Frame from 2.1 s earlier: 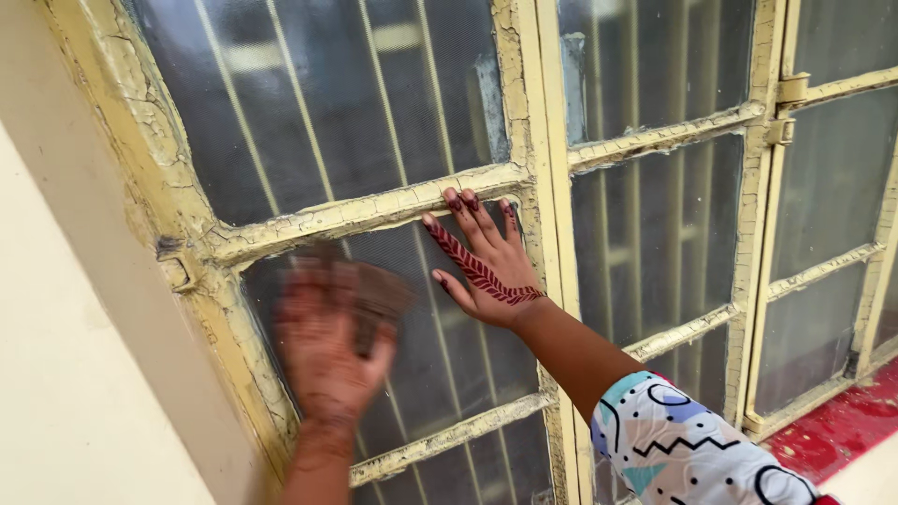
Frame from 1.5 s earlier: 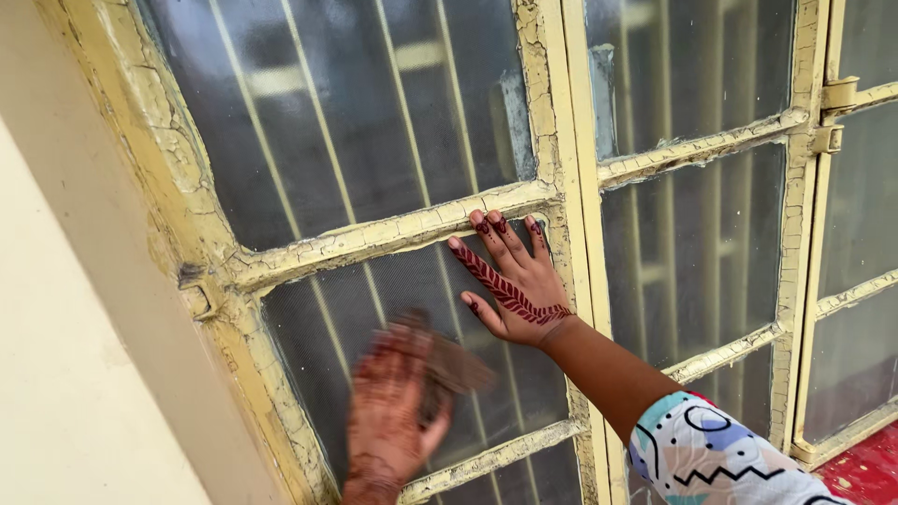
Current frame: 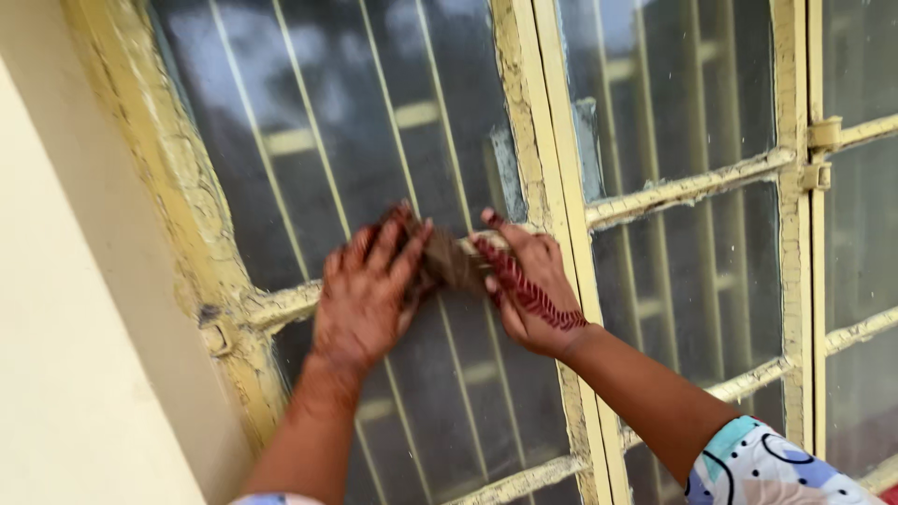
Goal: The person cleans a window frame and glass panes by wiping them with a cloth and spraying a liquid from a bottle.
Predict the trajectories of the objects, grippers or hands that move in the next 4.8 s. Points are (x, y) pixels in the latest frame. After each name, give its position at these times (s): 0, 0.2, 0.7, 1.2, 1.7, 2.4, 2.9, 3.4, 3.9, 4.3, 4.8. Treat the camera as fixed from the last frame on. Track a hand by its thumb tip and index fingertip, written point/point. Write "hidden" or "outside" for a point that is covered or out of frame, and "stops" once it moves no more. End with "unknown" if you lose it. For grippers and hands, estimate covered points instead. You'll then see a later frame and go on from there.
brown cloth: (432, 262) (370, 135) (364, 191) (395, 84) (433, 12) (370, 65) (362, 121) (384, 209) (356, 119) (433, 91) outside
left hand: (417, 300)/(427, 239) (395, 191)/(363, 107) (392, 238)/(339, 137) (300, 166)/(245, 96) (298, 176)/(247, 109) (277, 138)/(214, 67) (280, 144)/(217, 78) (285, 168)/(229, 105) (282, 171)/(229, 109) (276, 173)/(222, 113) (276, 159)/(217, 92)
right hand: (489, 276)/(471, 235) (436, 195)/(424, 130) (385, 189)/(357, 133) (373, 111)/(374, 24) (380, 20)/outside (343, 101)/(344, 8) (333, 157)/(322, 68) (343, 241)/(314, 171) (329, 141)/(325, 63) (385, 92)/(413, 45) outside

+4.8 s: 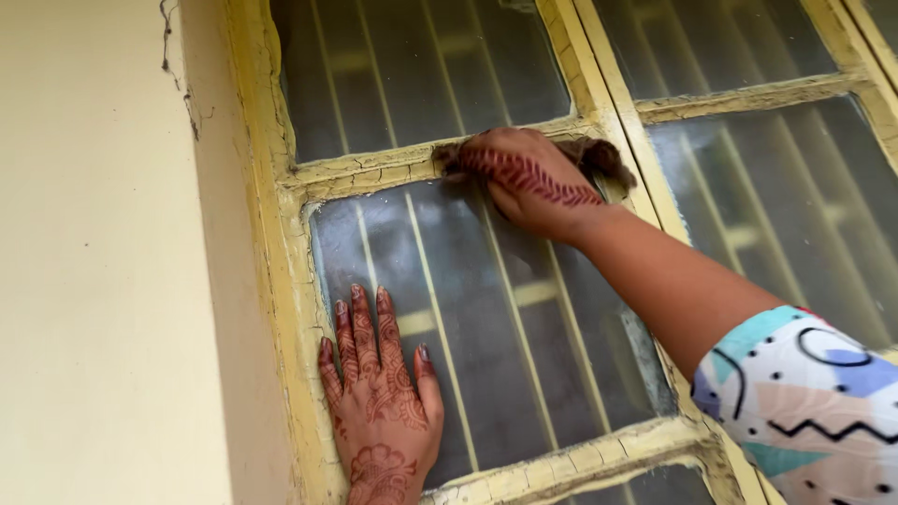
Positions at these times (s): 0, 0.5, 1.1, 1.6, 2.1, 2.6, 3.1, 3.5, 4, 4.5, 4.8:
brown cloth: (533, 160) (524, 95) (550, 40) (483, 65) (470, 4) outside outside outside (472, 8) (482, 34) (465, 38)
left hand: (418, 351)/(376, 292) (422, 135)/(382, 77) (412, 98)/(361, 50) (384, 102)/(357, 57) (386, 101)/(357, 55) (396, 88)/(340, 36) (402, 85)/(331, 33) (393, 80)/(334, 37) (372, 81)/(331, 36) (367, 86)/(334, 43) (372, 89)/(334, 44)
right hand: (488, 176)/(475, 164) (496, 118)/(482, 89) (499, 51)/(507, 24) (490, 98)/(476, 76) (457, 40)/outside (399, 12)/outside (357, 18)/outside (422, 15)/outside (443, 32)/outside (461, 79)/(463, 32) (458, 83)/(451, 40)

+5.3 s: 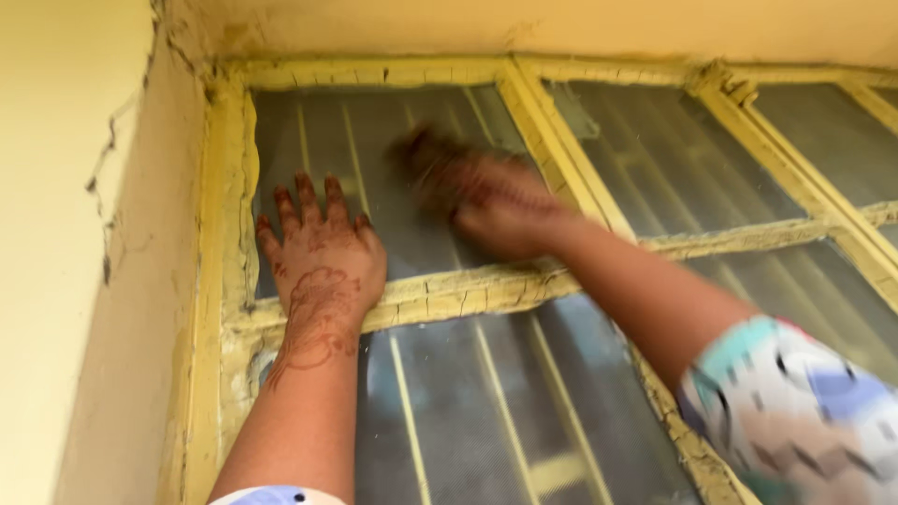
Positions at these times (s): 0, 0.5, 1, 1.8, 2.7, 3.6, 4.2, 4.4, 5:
brown cloth: (449, 171) (415, 126) (372, 208) (484, 363) outside outside outside outside outside
left hand: (361, 222)/(327, 176) (353, 217)/(313, 174) (366, 246)/(337, 204) (492, 491)/(422, 374) outside outside/(460, 483) outside outside outside/(496, 480)
right hand: (452, 207)/(421, 162) (389, 161)/(369, 114) (383, 251)/(376, 211) (475, 436)/(473, 352) outside/(637, 419) outside/(650, 449) outside/(677, 445) outside/(660, 456) outside/(647, 469)

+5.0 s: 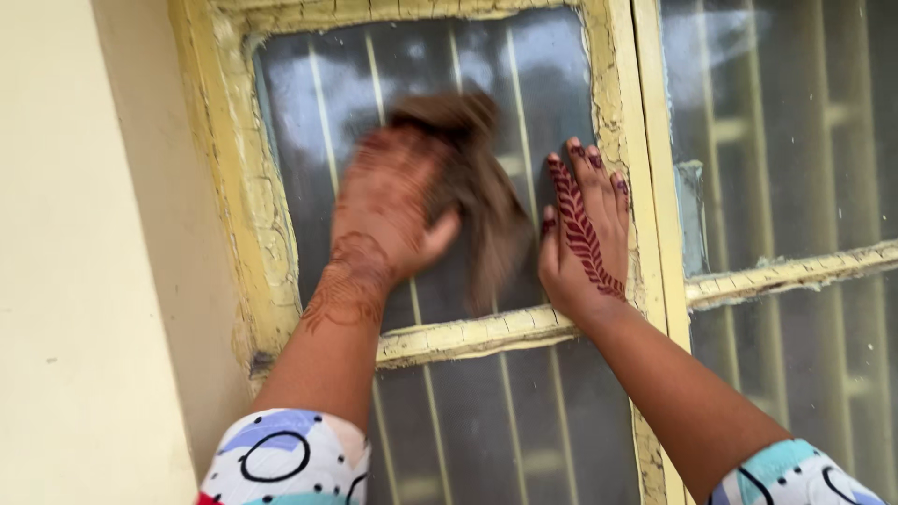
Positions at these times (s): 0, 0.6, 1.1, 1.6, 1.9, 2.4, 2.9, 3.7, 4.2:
brown cloth: (457, 175) (397, 146) (434, 148) (505, 192) (504, 201) (513, 248) (490, 235) (469, 183) (508, 198)
left hand: (457, 229)/(443, 156) (420, 210)/(378, 141) (464, 206)/(417, 133) (499, 258)/(460, 179) (452, 264)/(414, 186) (403, 246)/(362, 181) (400, 244)/(353, 180) (390, 249)/(352, 185) (387, 241)/(352, 178)
right hand: (553, 206)/(556, 153) (552, 208)/(555, 156) (550, 206)/(558, 154) (540, 209)/(534, 142) (505, 220)/(504, 136) (505, 295)/(485, 245) (492, 271)/(471, 216) (451, 207)/(460, 145) (492, 220)/(506, 165)

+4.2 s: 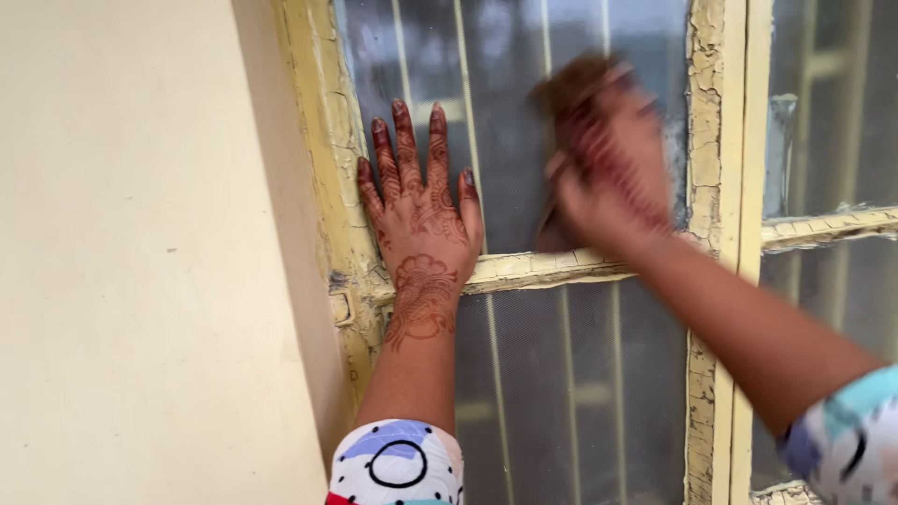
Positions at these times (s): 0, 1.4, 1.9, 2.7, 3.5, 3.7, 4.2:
brown cloth: (586, 140) (632, 113) (475, 167) (499, 195) (511, 75) (605, 207) (650, 178)
left hand: (462, 179)/(433, 110) (461, 183)/(433, 117) (506, 216)/(457, 101) (497, 235)/(478, 116) (551, 145)/(506, 24) (585, 226)/(586, 114) (637, 227)/(635, 128)
right hand: (567, 163)/(588, 105) (601, 109)/(634, 69) (495, 151)/(499, 104) (575, 171)/(597, 93) (605, 166)/(607, 104) (657, 135)/(670, 84) (636, 190)/(683, 121)

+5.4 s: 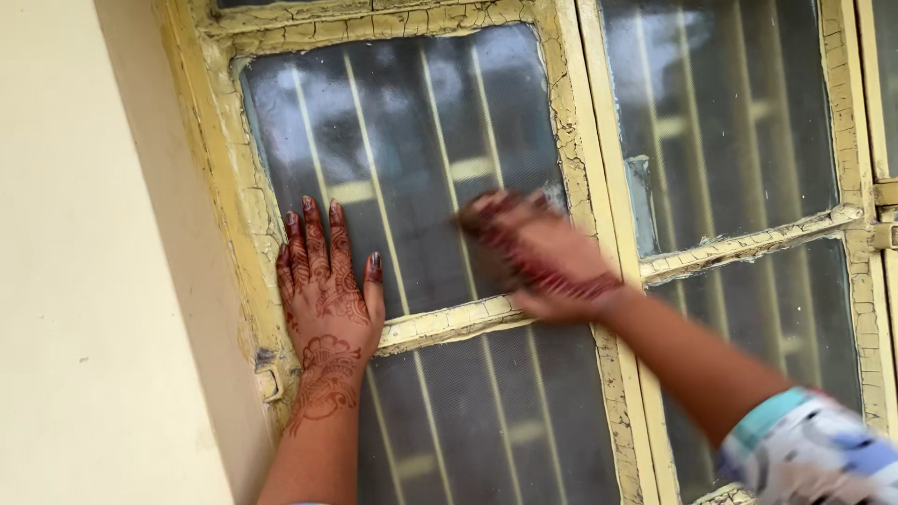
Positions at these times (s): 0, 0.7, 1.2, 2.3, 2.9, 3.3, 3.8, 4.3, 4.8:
brown cloth: (505, 241) (515, 158) (526, 147) (453, 329) (497, 484) (497, 440) (507, 435) (499, 452) (473, 452)
left hand: (370, 257)/(331, 202) (362, 261)/(328, 205) (352, 262)/(329, 203) (384, 307)/(352, 252) (396, 401)/(377, 349) (399, 404)/(377, 352) (402, 408)/(378, 354) (426, 477)/(407, 421) (425, 480)/(410, 423)
right hand: (509, 270)/(484, 194) (486, 197)/(497, 141) (490, 175)/(490, 134) (475, 386)/(440, 319) outside/(476, 454) (500, 487)/(495, 421) (509, 489)/(483, 429) (499, 502)/(492, 420) (477, 492)/(470, 421)

